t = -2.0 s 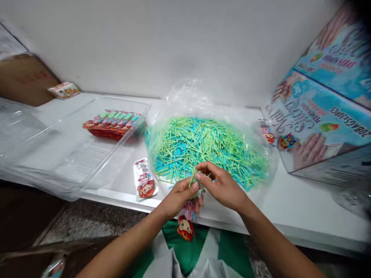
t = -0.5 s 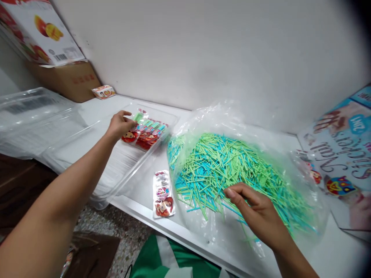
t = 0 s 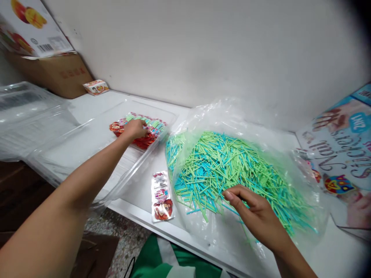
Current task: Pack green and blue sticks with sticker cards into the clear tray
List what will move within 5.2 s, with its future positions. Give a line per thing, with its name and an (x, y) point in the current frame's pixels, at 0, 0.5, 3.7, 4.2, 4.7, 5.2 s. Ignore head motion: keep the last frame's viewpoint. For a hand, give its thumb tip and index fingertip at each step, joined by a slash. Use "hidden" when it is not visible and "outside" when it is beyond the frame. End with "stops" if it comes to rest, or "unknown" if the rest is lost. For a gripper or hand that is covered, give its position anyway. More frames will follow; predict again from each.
cartoon girl packet with green sticks: (141, 130) (152, 130) hidden hidden hidden hidden
cartoon girl packet: (162, 197) (162, 197) outside outside (219, 265) (217, 249)
left hand: (151, 132)/(146, 126) (157, 131)/(158, 125) outside/(185, 244) (222, 247)/(216, 243) (228, 241)/(226, 236) (224, 234)/(227, 225)
right hand: (228, 195)/(225, 201) (233, 202)/(230, 207) (258, 220)/(254, 214) (258, 227)/(261, 225) (255, 238)/(246, 238) (247, 236)/(237, 235)

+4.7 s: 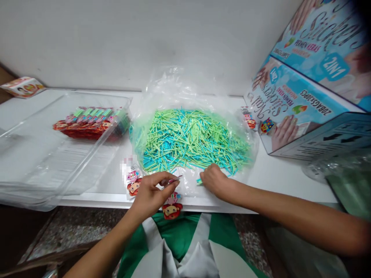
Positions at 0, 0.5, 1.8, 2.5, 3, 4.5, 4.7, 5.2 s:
cartoon girl packet: (172, 201) (169, 191) (171, 193) (175, 184) (180, 186) (176, 202) stops
small bunch of green and blue sticks: (200, 181) (198, 182) (195, 174) (188, 176) (187, 183) (180, 172) (179, 169) (181, 172)
left hand: (177, 183)/(178, 181) (174, 178)/(177, 173) (178, 181)/(181, 181) (183, 181)/(183, 184) (180, 185)/(182, 184) (185, 175)/(188, 182) (184, 173)/(186, 180) (186, 175)/(187, 183)
right hand: (210, 180)/(205, 183) (204, 180)/(200, 184) (192, 176)/(190, 177) (189, 185)/(180, 167) (192, 189)/(179, 172) (185, 170)/(185, 175) (187, 169)/(186, 173) (186, 169)/(185, 171)

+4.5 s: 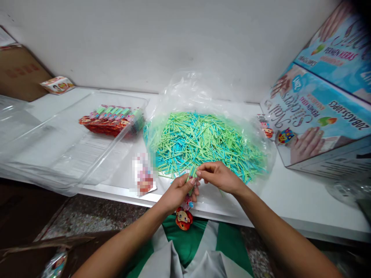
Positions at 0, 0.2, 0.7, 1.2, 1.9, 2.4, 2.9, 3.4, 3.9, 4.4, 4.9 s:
cartoon girl packet: (187, 205) (187, 204) (187, 203) (188, 204) (188, 206) (188, 206) (188, 208) (187, 205) (188, 198) (188, 193) (184, 183)
left hand: (197, 178)/(199, 186) (196, 176)/(197, 183) (198, 178)/(198, 187) (198, 178)/(200, 185) (198, 180)/(201, 187) (199, 181)/(201, 187) (199, 182)/(202, 191) (200, 181)/(201, 189) (199, 182)/(201, 188) (197, 178)/(198, 184) (187, 171)/(192, 169)
right hand: (197, 173)/(196, 178) (199, 173)/(198, 176) (198, 172)/(196, 175) (199, 172)/(196, 174) (197, 172)/(195, 175) (200, 175)/(198, 175) (197, 175)/(196, 177) (202, 177)/(197, 177) (201, 178)/(194, 173) (223, 146)/(217, 150) (194, 174)/(193, 178)

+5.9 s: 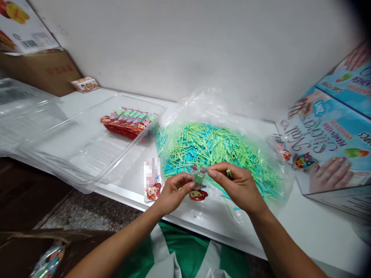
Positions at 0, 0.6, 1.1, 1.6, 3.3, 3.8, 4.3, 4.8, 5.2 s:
cartoon girl packet: (198, 184) (131, 115) (139, 122) hidden hidden hidden hidden hidden hidden
cartoon girl packet: (152, 181) (152, 181) (152, 181) (152, 181) (150, 172) (159, 178) (168, 186) (173, 190) (177, 195)
small bunch of green and blue sticks: (199, 178) (134, 104) (146, 117) hidden hidden hidden hidden hidden hidden
small bunch of green and blue sticks: hidden hidden hidden hidden hidden (230, 181) (220, 190) (225, 191) (230, 192)
left hand: (197, 184)/(197, 183) (127, 107)/(128, 107) (143, 116)/(140, 109) (155, 153)/(152, 154) (139, 164)/(133, 165) (147, 163)/(138, 163) (159, 166)/(156, 164) (166, 168)/(164, 166) (172, 171)/(167, 169)
right hand: (210, 173)/(207, 174) (219, 170)/(217, 172) (224, 169)/(224, 172) (208, 177)/(204, 180) (233, 184)/(233, 183) (225, 180)/(222, 181) (217, 190)/(215, 188) (220, 188)/(214, 183) (224, 189)/(221, 187)

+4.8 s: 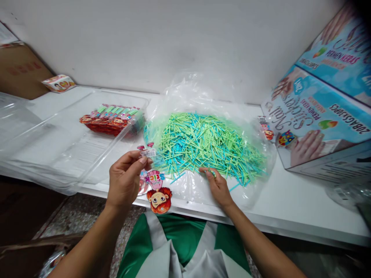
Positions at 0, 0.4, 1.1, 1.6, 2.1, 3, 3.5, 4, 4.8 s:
cartoon girl packet: (154, 179) (159, 183) (162, 186) (164, 187) (166, 188) (180, 193) (187, 197) (186, 191) (192, 180)
small bunch of green and blue sticks: (212, 175) (216, 175) (214, 178) (215, 181) (217, 179) (217, 179) (212, 177) (227, 167) (214, 177)
left hand: (146, 159)/(143, 157) (152, 161)/(147, 160) (156, 163)/(151, 163) (157, 164)/(153, 163) (161, 164)/(157, 163) (183, 171)/(180, 173) (200, 178)/(196, 183) (201, 180)/(195, 184) (200, 181)/(196, 181)
right hand: (207, 173)/(202, 169) (211, 173)/(209, 171) (209, 177)/(206, 179) (208, 179)/(205, 171) (209, 176)/(209, 179) (206, 175)/(202, 176) (200, 173)/(195, 174) (214, 161)/(205, 161) (208, 180)/(198, 166)

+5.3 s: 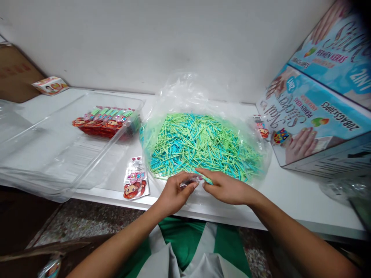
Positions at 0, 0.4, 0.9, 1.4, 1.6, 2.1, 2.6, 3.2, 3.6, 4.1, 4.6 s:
cartoon girl packet: (191, 183) (192, 181) (196, 182) (197, 190) (188, 200) (191, 202) (191, 202) (194, 201) (194, 200) (195, 203) (194, 204)
small bunch of green and blue sticks: (206, 180) (203, 178) (202, 180) (206, 186) (207, 182) (195, 169) (194, 170) (196, 171) (197, 171) stops
left hand: (197, 183)/(201, 181) (197, 184)/(197, 185) (195, 187)/(198, 187) (202, 188)/(203, 190) (202, 185)/(200, 191) (199, 176)/(198, 184) (197, 176)/(197, 183) (199, 177)/(200, 183) (199, 176)/(199, 183) (200, 177)/(201, 182) (200, 178)/(200, 185)
right hand: (205, 185)/(192, 170) (207, 188)/(195, 165) (210, 193)/(197, 162) (209, 197)/(190, 169) (202, 190)/(190, 176) (194, 159)/(192, 165) (200, 170)/(199, 174) (202, 168)/(199, 170) (203, 171)/(202, 170) (201, 170)/(200, 172) (200, 169)/(199, 171)

